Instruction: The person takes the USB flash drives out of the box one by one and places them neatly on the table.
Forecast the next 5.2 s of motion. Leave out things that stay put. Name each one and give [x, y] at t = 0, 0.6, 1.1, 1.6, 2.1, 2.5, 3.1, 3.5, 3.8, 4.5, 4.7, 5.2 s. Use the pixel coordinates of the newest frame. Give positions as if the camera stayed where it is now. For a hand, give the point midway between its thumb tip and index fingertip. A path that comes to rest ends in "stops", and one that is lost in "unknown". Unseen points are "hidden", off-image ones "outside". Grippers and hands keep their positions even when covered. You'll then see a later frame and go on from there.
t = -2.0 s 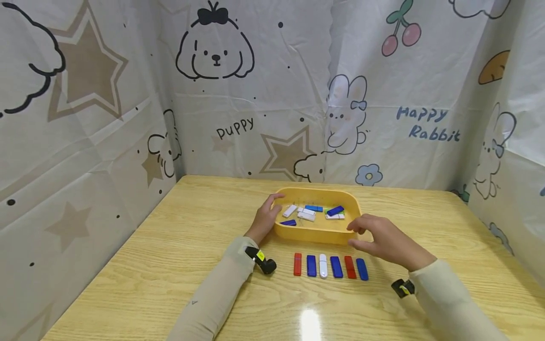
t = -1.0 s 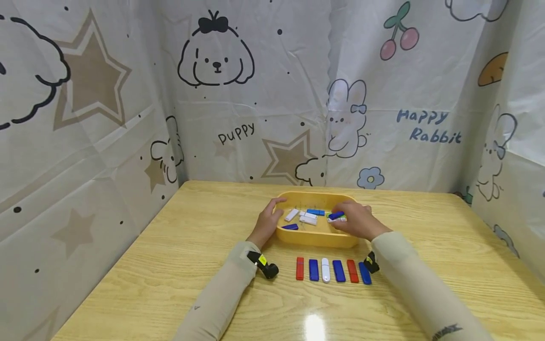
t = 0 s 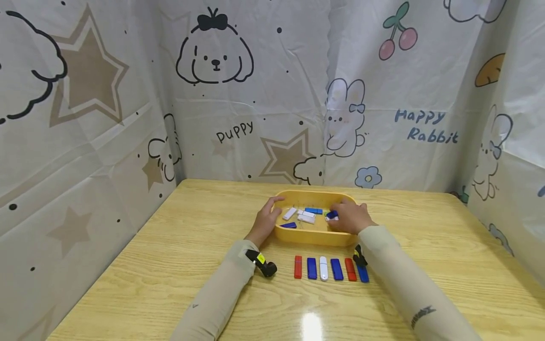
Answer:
dark blue USB flash drive: [332, 215] [334, 216] [334, 216] [333, 217] [334, 212] [339, 207] [354, 221] [372, 247] [375, 265] [378, 273] stops
right hand: [321, 215] [322, 218] [322, 218] [322, 218] [320, 215] [326, 211] [341, 226] [357, 251] [359, 269] [359, 276] [359, 275] [362, 281]

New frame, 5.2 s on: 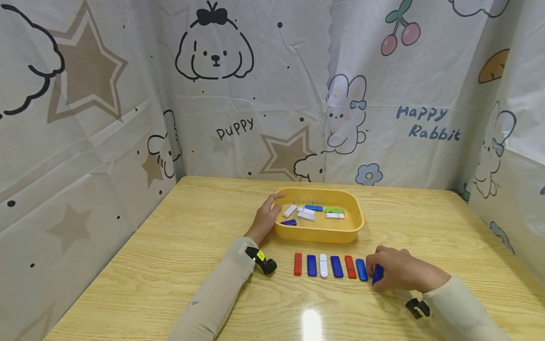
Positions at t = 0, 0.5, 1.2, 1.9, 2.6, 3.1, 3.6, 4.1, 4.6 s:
right hand: [362, 278] [360, 272] [351, 268] [354, 268] [354, 262] [336, 236] [304, 228] [283, 220] [278, 218]

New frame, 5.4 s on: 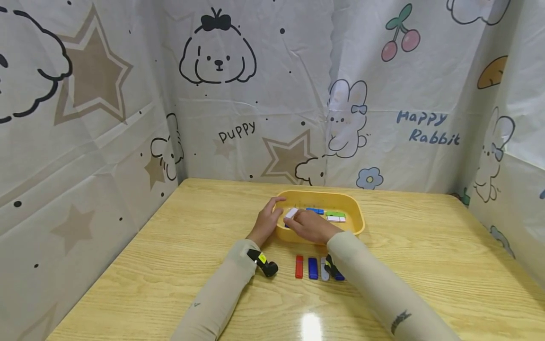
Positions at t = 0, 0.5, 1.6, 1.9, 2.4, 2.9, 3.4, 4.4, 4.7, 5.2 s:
dark blue USB flash drive: hidden hidden [298, 209] [298, 210] [300, 206] [313, 211] [320, 224] [301, 284] [300, 293] [300, 297]
right hand: [284, 226] [287, 226] [289, 208] [288, 211] [291, 207] [304, 211] [310, 222] [291, 281] [290, 293] [291, 295]

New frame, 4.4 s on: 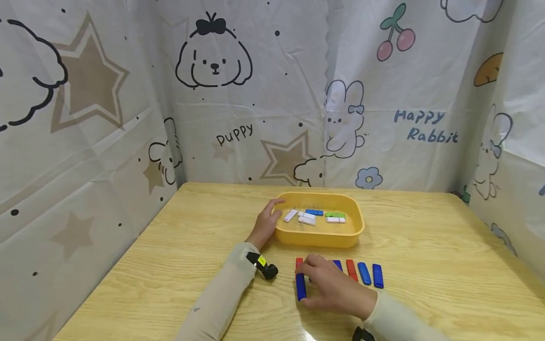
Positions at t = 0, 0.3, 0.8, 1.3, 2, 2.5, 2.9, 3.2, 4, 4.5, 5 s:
dark blue USB flash drive: [301, 286] [299, 295] stops
right hand: [290, 283] [290, 295] [290, 297] [290, 297] [289, 297] [289, 296] [289, 297] [290, 296] [300, 264] [321, 235] [328, 221]

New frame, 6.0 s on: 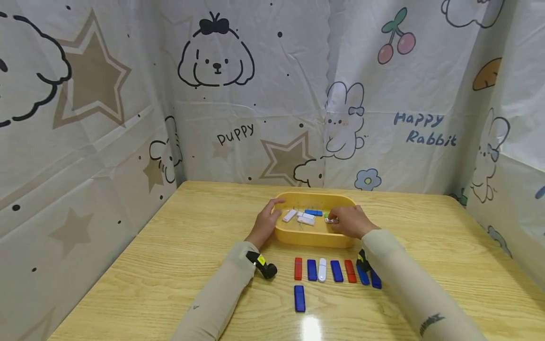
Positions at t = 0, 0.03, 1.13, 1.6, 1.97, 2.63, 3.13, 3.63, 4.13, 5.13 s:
white USB flash drive: [331, 221] [331, 221] [331, 229] [331, 215] [331, 213] [334, 209] [335, 210] [336, 205] [333, 215] [322, 260]
right hand: [322, 221] [322, 221] [323, 228] [325, 217] [324, 215] [322, 208] [325, 209] [325, 207] [321, 214] [309, 259]

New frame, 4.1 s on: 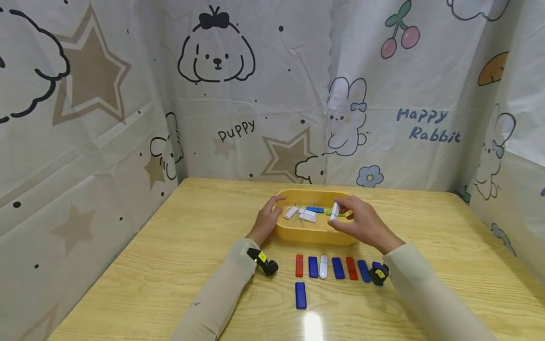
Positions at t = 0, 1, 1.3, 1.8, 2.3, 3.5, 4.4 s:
white USB flash drive: [335, 212] [323, 258] [317, 269] [316, 288] [316, 293] stops
right hand: [322, 211] [310, 256] [306, 268] [306, 288] [306, 293] [303, 286] [324, 230]

